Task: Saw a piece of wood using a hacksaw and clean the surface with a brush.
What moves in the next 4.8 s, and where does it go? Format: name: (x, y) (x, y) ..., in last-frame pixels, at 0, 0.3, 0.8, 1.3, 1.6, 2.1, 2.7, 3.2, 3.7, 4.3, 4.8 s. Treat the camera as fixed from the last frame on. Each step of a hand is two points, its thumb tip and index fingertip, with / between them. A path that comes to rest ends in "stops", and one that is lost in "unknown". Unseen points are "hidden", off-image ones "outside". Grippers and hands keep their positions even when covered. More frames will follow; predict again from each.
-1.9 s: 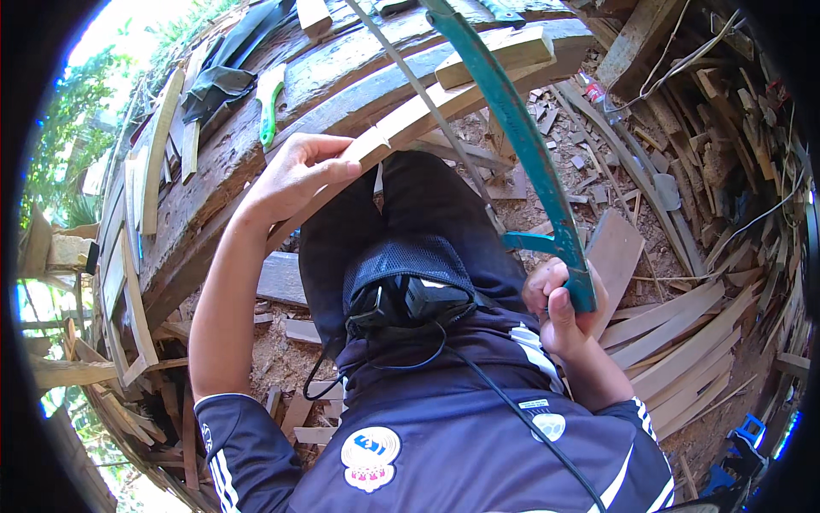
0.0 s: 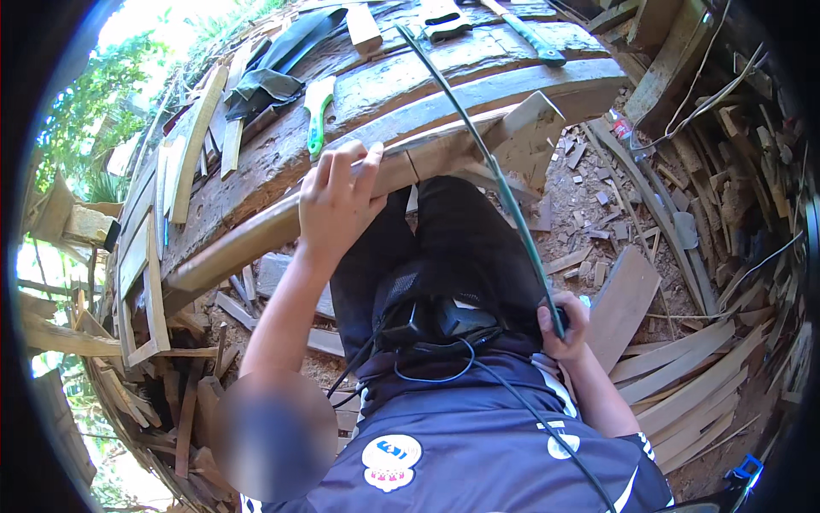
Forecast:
green hacksaw: (497, 177) (522, 124) (496, 126) (478, 111) (524, 141) (509, 124) (463, 87) (455, 76) (464, 81) (492, 102) (469, 86)
long wooden plank with saw cut: (352, 190) (347, 137) (352, 141) (347, 144) (341, 138) (339, 138) (343, 137) (349, 137) (345, 146) (340, 133) (337, 140)
left hand: (372, 190)/(374, 145) (391, 146)/(382, 96) (433, 146)/(396, 100) (433, 134)/(398, 106) (441, 131)/(403, 101) (440, 129)/(401, 101) (441, 129)/(402, 99) (441, 131)/(402, 100) (437, 132)/(396, 103) (426, 130)/(404, 96) (437, 131)/(398, 100)
right hand: (540, 309)/(549, 307) (553, 259)/(562, 239) (538, 262)/(543, 243) (525, 221)/(533, 196) (589, 282)/(606, 233) (589, 251)/(598, 192) (528, 188)/(536, 142) (514, 172)/(516, 128) (537, 174)/(536, 126) (544, 207)/(549, 156) (529, 188)/(534, 146)

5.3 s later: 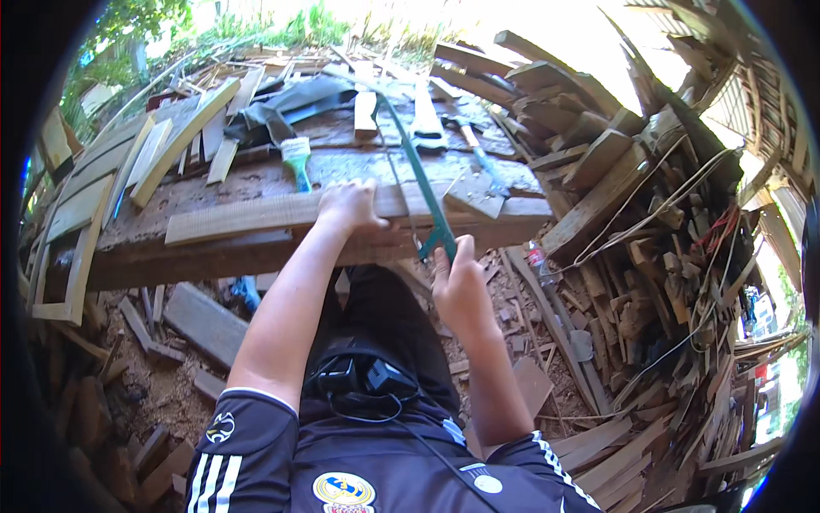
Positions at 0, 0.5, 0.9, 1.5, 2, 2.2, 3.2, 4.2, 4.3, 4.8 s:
green hacksaw: (418, 173) (425, 192) (438, 204) (469, 236) (462, 227) (432, 183) (441, 213) (423, 192) (409, 169) (413, 168)
long wooden plank with saw cut: (311, 209) (311, 206) (302, 208) (309, 205) (310, 204) (312, 206) (300, 206) (310, 179) (298, 183) (314, 192)
left hand: (391, 229)/(365, 194) (389, 228)/(371, 193) (395, 224)/(362, 189) (398, 224)/(365, 188) (396, 227)/(362, 187) (399, 226)/(367, 187) (379, 218)/(359, 191) (353, 197)/(348, 166) (353, 197)/(344, 167) (362, 205)/(346, 183)
right hand: (447, 260)/(458, 263) (458, 280)/(464, 276) (465, 279)/(467, 277) (506, 321)/(503, 323) (495, 308)/(494, 318) (460, 254)/(461, 264) (452, 270)/(454, 280) (404, 267)/(411, 268) (399, 236)/(405, 234) (406, 224)/(410, 229)

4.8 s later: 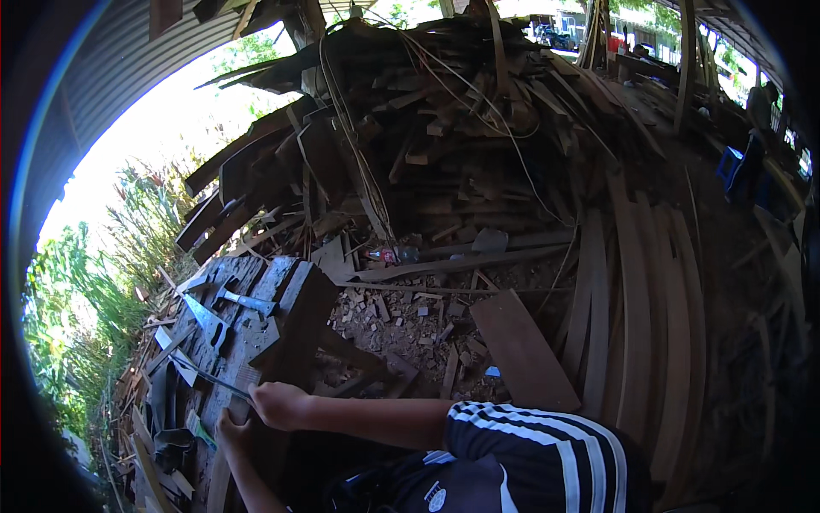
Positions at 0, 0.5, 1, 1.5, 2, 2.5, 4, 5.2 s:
green hacksaw: (218, 382) (222, 371) (250, 390) (261, 390) (261, 386) (248, 391) (235, 366) (241, 396)
long wooden plank with saw cut: (227, 442) (232, 451) (231, 454) (232, 454) (231, 454) (236, 454) (233, 435) (243, 452)
left hand: (249, 414)/(231, 415) (260, 409)/(239, 409) (265, 405)/(237, 407) (260, 405)/(238, 407) (261, 402)/(235, 407) (267, 402)/(238, 411) (276, 383)/(252, 384) (273, 407)/(247, 405)
right hand: (256, 407)/(264, 403) (271, 396)/(281, 392) (303, 411)/(314, 412) (322, 407)/(340, 414) (317, 402)/(334, 408) (307, 402)/(329, 405) (291, 367)/(306, 372) (293, 418)/(306, 412)

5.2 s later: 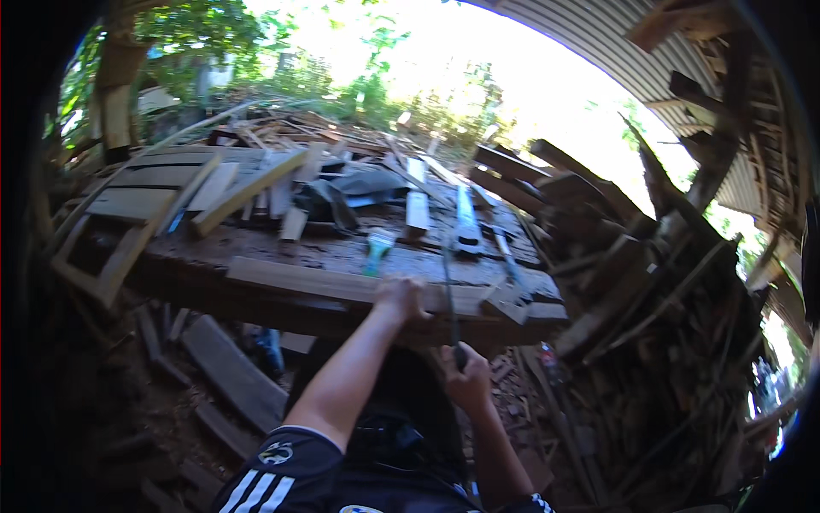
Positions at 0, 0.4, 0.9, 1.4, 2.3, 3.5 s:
green hacksaw: (450, 292) (482, 312) (497, 332) (501, 333) (474, 287) (478, 289)
left hand: (425, 317)/(414, 287) (442, 311)/(420, 280) (445, 310)/(415, 282) (442, 305)/(416, 284) (450, 310)/(415, 284) (448, 308)/(415, 280)
right hand: (451, 353)/(457, 362) (487, 378)/(487, 398) (511, 412)/(511, 435) (519, 409)/(519, 433) (488, 340)/(491, 367) (486, 334)/(488, 360)

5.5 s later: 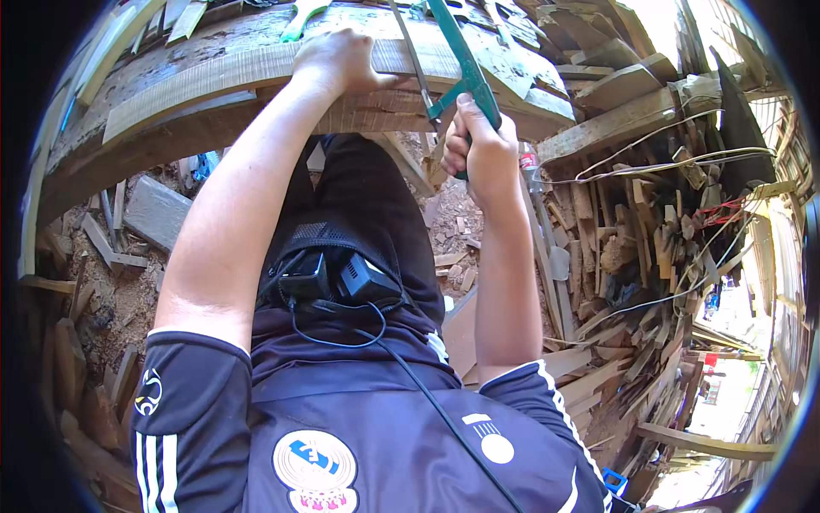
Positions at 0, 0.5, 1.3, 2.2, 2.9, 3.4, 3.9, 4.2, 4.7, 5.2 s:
green hacksaw: (464, 62) (466, 67) (479, 84) (501, 123) (483, 106) (501, 144) (500, 152) (468, 82) (482, 122) (505, 148)
left hand: (400, 80)/(358, 46) (400, 79)/(362, 45) (403, 81)/(357, 43) (396, 87)/(356, 46) (386, 81)/(354, 42) (371, 71)/(348, 47) (377, 70)/(348, 38) (369, 70)/(349, 45) (381, 69)/(361, 35) (372, 76)/(345, 49)
right hand: (467, 110)/(469, 147) (466, 113)/(470, 151) (490, 149)/(495, 186) (511, 210)/(511, 250) (486, 152)/(490, 195) (503, 222)/(504, 264) (501, 233)/(498, 270) (456, 113)/(463, 154) (490, 205)/(489, 237) (511, 258)/(509, 293)

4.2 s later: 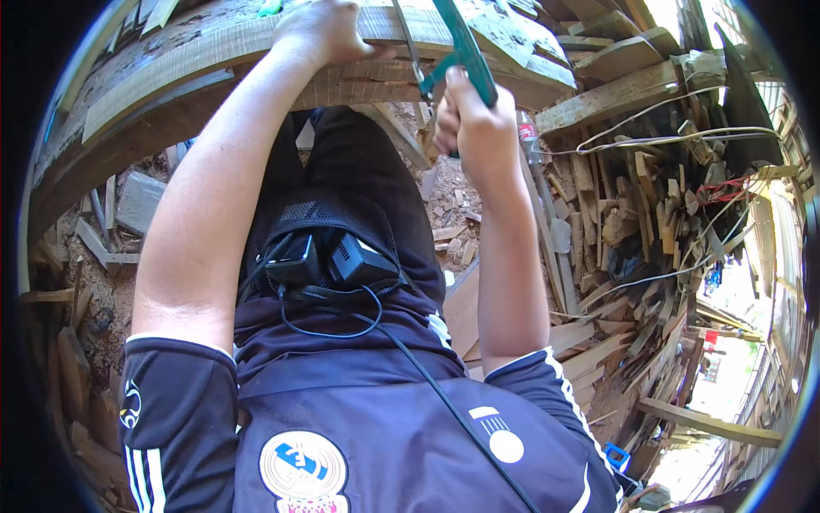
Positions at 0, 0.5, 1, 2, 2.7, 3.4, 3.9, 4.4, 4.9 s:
green hacksaw: (464, 45) (481, 87) (507, 114) (488, 63) (494, 110) (480, 86) (490, 99) (492, 98) (476, 79)
left hand: (357, 40)/(334, 16) (370, 39)/(347, 6) (360, 46)/(330, 21) (374, 46)/(347, 20) (385, 51)/(344, 17) stops
right hand: (452, 78)/(461, 122) (493, 176)/(492, 210) (516, 234)/(515, 270) (500, 149)/(506, 190) (507, 240)/(506, 276) (482, 181)/(485, 215) (499, 222)/(498, 259) (500, 223)/(501, 262) (487, 189)/(489, 226)

